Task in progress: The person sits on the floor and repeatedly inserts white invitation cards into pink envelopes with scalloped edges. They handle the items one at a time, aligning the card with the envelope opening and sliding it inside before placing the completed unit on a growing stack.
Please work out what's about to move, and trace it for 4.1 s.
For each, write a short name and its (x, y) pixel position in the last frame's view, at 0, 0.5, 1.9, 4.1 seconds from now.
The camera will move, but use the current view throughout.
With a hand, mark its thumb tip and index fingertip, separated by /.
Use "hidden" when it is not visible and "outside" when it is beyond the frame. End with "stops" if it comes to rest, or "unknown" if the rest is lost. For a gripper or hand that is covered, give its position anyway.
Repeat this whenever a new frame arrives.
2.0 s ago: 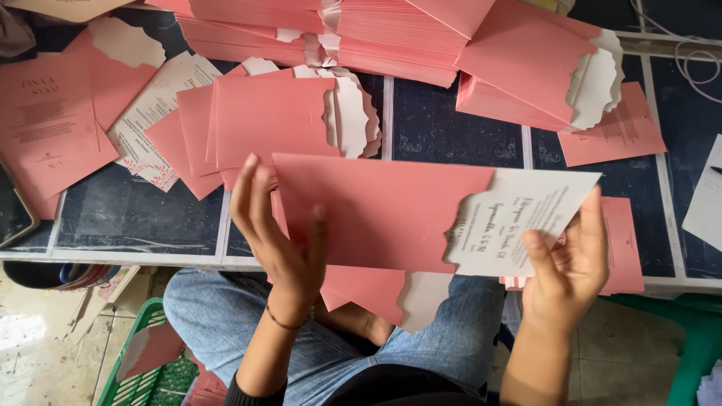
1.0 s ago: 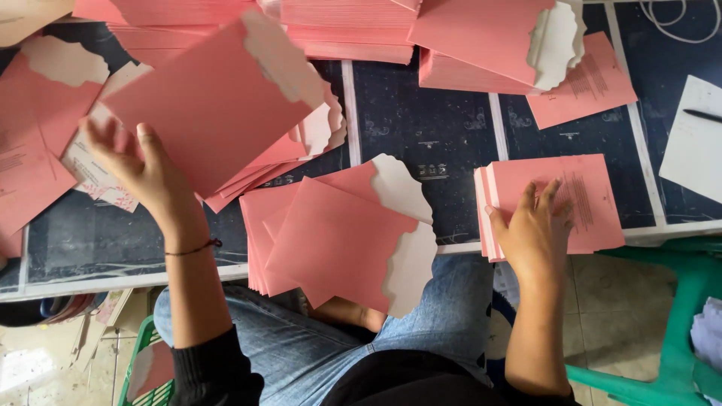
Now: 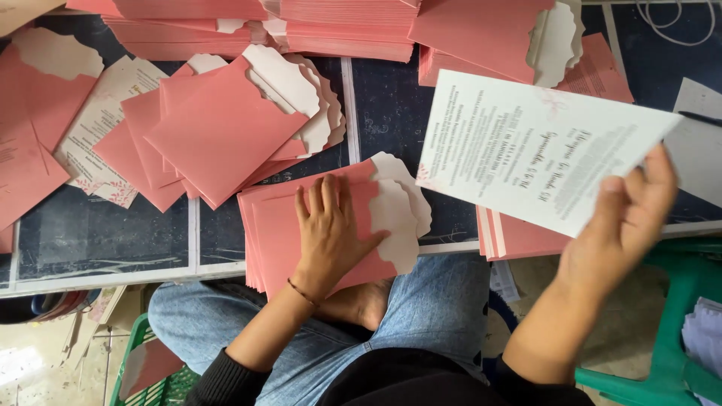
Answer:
pink scalloped envelope: (333, 231) (327, 231) (317, 248) (202, 141)
white and pink invitation card: (536, 152) (449, 169) (367, 236) (222, 135)
left hand: (387, 230)/(340, 180) (358, 209)/(339, 177) (367, 212)/(341, 179) (150, 211)/(143, 183)
right hand: (613, 181)/(648, 146) (498, 171)/(537, 138) (427, 210)/(441, 166) (487, 209)/(526, 182)

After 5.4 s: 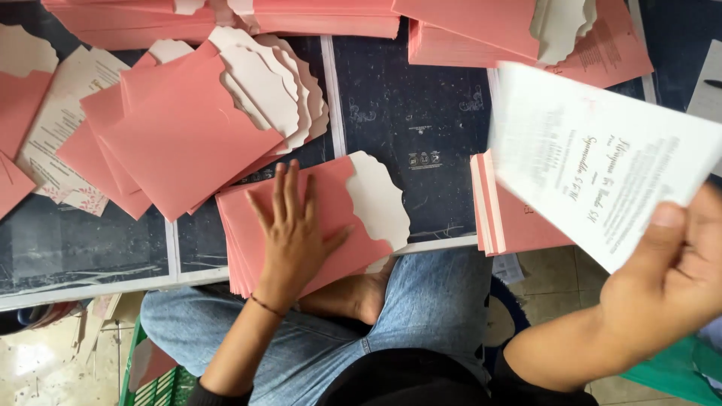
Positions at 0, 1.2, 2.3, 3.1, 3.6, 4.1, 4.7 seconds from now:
pink scalloped envelope: (319, 220) (285, 228) (335, 242) (271, 181) (200, 124) stops
white and pink invitation card: (598, 158) (448, 193) (354, 233) hidden hidden hidden hidden
white and pink invitation card: hidden (571, 196) (571, 196) (571, 196) (571, 196) (572, 177) (496, 195)
left hand: (354, 226)/(311, 175) (347, 212)/(303, 161) (390, 258)/(341, 184) (309, 146)/(273, 115) (353, 200)/(329, 144) (372, 220)/(322, 163) (353, 202)/(327, 164)
right hand: (674, 209)/(683, 172) (494, 195)/(533, 148) (401, 245)/(423, 191) (475, 213)/(477, 180) (501, 207)/(540, 183) (570, 232)/(566, 186) (598, 209)/(603, 171)

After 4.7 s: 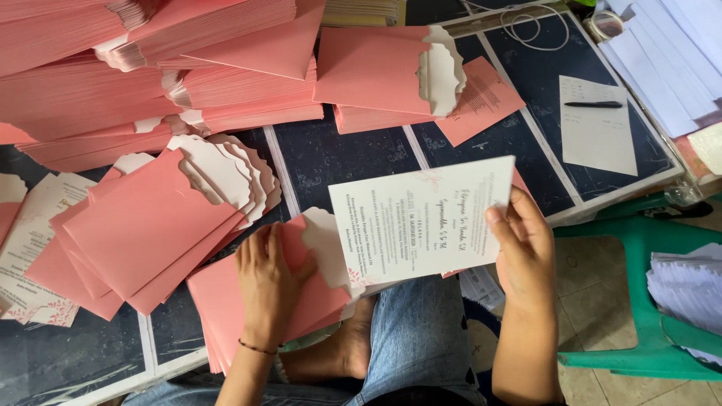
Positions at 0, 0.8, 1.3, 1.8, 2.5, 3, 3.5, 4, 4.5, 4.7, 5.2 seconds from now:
pink scalloped envelope: (282, 282) (293, 268) (284, 273) (270, 278) (317, 270) (318, 259) (316, 269) (318, 287) (387, 255) (320, 279) (215, 242)
white and pink invitation card: (420, 220) (428, 205) (398, 211) (409, 231) (335, 265) hidden hidden hidden hidden hidden hidden
left hand: (310, 256)/(279, 227) (320, 250)/(294, 222) (314, 238)/(293, 226) (308, 230)/(288, 221) (357, 236)/(336, 214) (286, 276)/(242, 265) (289, 312)/(292, 286) (253, 288)/(309, 277) (256, 286)/(302, 267) (263, 297)/(261, 270) (143, 269)/(125, 270)
right hand: (491, 213)/(488, 184) (466, 202)/(493, 169) (428, 207)/(459, 166) (448, 227)/(478, 183) (374, 261)/(393, 208) (355, 277)/(391, 207) (363, 246)/(378, 199) (358, 247)/(356, 211) (424, 229)/(430, 194) (366, 249)/(368, 217) (414, 232)/(421, 194)

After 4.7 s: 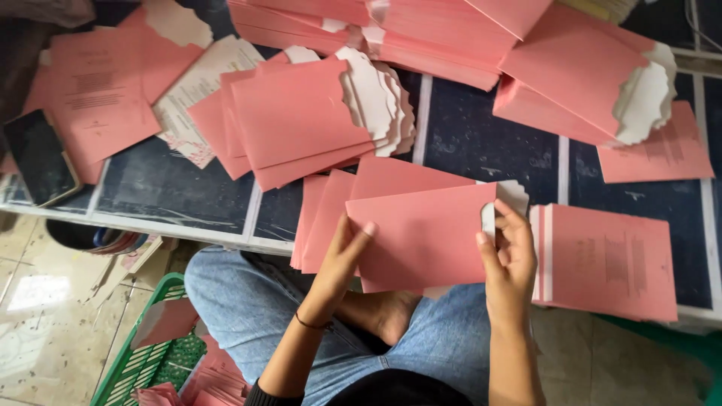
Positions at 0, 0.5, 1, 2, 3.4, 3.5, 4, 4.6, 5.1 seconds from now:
pink scalloped envelope: (429, 237) (353, 157) (319, 105) stops
pink scalloped envelope: (406, 183) (406, 183) (406, 183) (519, 207) (404, 199) (403, 200) (358, 227) (378, 209) (426, 224)
white and pink invitation card: (611, 263) (611, 263) (611, 263) (679, 261) (556, 242) (544, 239) (475, 238) (519, 227) (443, 226)
left hand: (372, 225)/(373, 201) (292, 149)/(278, 142) (419, 192)/(420, 146) (496, 206)/(478, 146) (459, 227)/(429, 161) (457, 230)/(434, 162) (444, 209)/(425, 173) (309, 189)/(307, 166) (368, 225)/(340, 188)
right hand: (483, 233)/(497, 204) (532, 241)/(561, 209) (540, 260)/(583, 244) outside (611, 265)/(694, 238) (599, 259)/(676, 232) (530, 252)/(578, 213) (575, 245)/(641, 208) (473, 258)/(529, 192)

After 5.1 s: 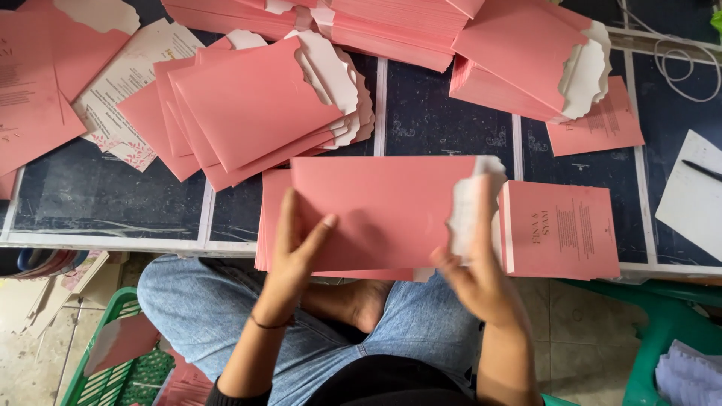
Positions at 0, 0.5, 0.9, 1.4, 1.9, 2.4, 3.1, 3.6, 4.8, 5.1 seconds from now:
pink scalloped envelope: (389, 214) (299, 166) (224, 110) (224, 110) (224, 110) (224, 110) (224, 110) hidden hidden hidden
pink scalloped envelope: hidden (373, 232) (373, 232) (361, 221) (358, 206) (324, 214) (373, 204) (265, 140) (243, 117) (243, 117)
white and pink invitation card: (561, 230) (561, 230) (561, 230) (528, 214) (515, 202) (472, 217) (430, 209) hidden hidden hidden
pink scalloped envelope: hidden hidden hidden hidden hidden hidden hidden (347, 228) (377, 237) (359, 225)
white and pink invitation card: hidden hidden hidden hidden hidden (567, 230) (567, 230) (567, 230) (520, 212) (500, 218)
left hand: (330, 221)/(298, 184) (233, 197)/(214, 177) (305, 180)/(282, 135) (393, 222)/(374, 176) (407, 206)/(377, 149) (393, 213)/(360, 155) (310, 203)/(271, 156) (185, 176)/(160, 144) (421, 225)/(407, 171) (414, 218)/(390, 160)
right hand: (438, 244)/(486, 174) (477, 229)/(507, 193) (511, 236)/(541, 218) (610, 243)/(619, 219) (554, 224)/(614, 188) (517, 229)/(562, 184) (470, 225)/(510, 191) (497, 224)/(534, 203) (594, 234)/(653, 200) (568, 234)/(624, 202)

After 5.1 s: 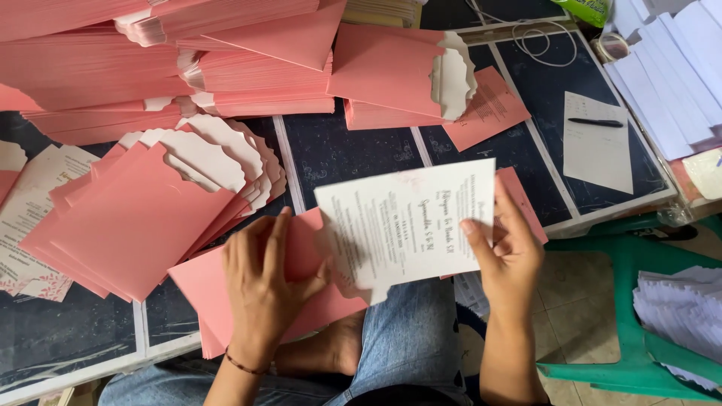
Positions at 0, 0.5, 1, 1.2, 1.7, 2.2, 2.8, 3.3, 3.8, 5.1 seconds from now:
pink scalloped envelope: (276, 280) (256, 282) (315, 254) (344, 219) (322, 257) (178, 201) stops
white and pink invitation card: (408, 228) (373, 254) (364, 244) (391, 214) (312, 260) hidden hidden hidden hidden hidden
pink scalloped envelope: hidden hidden hidden (266, 287) (266, 287) (266, 287) (267, 277) (225, 289) (229, 287) (354, 232)
white and pink invitation card: hidden (492, 215) (492, 215) (492, 215) (492, 215) (492, 215) (489, 193) (409, 216) (407, 242) (353, 234)
left hand: (329, 255)/(284, 211) (330, 275)/(279, 224) (301, 295)/(197, 248) (182, 272)/(138, 226) (228, 310)/(199, 256) (257, 242)/(233, 209) (304, 248)/(267, 221) (298, 254)/(249, 217) (316, 273)/(268, 224) unknown
right hand: (465, 225)/(499, 182) (430, 252)/(453, 210) (424, 246)/(444, 204) (444, 223)/(474, 184) (385, 254)/(380, 208) (442, 229)/(468, 211) (506, 230)/(503, 201) (440, 221)/(479, 174) (447, 240)/(482, 196) (393, 248)/(411, 193)

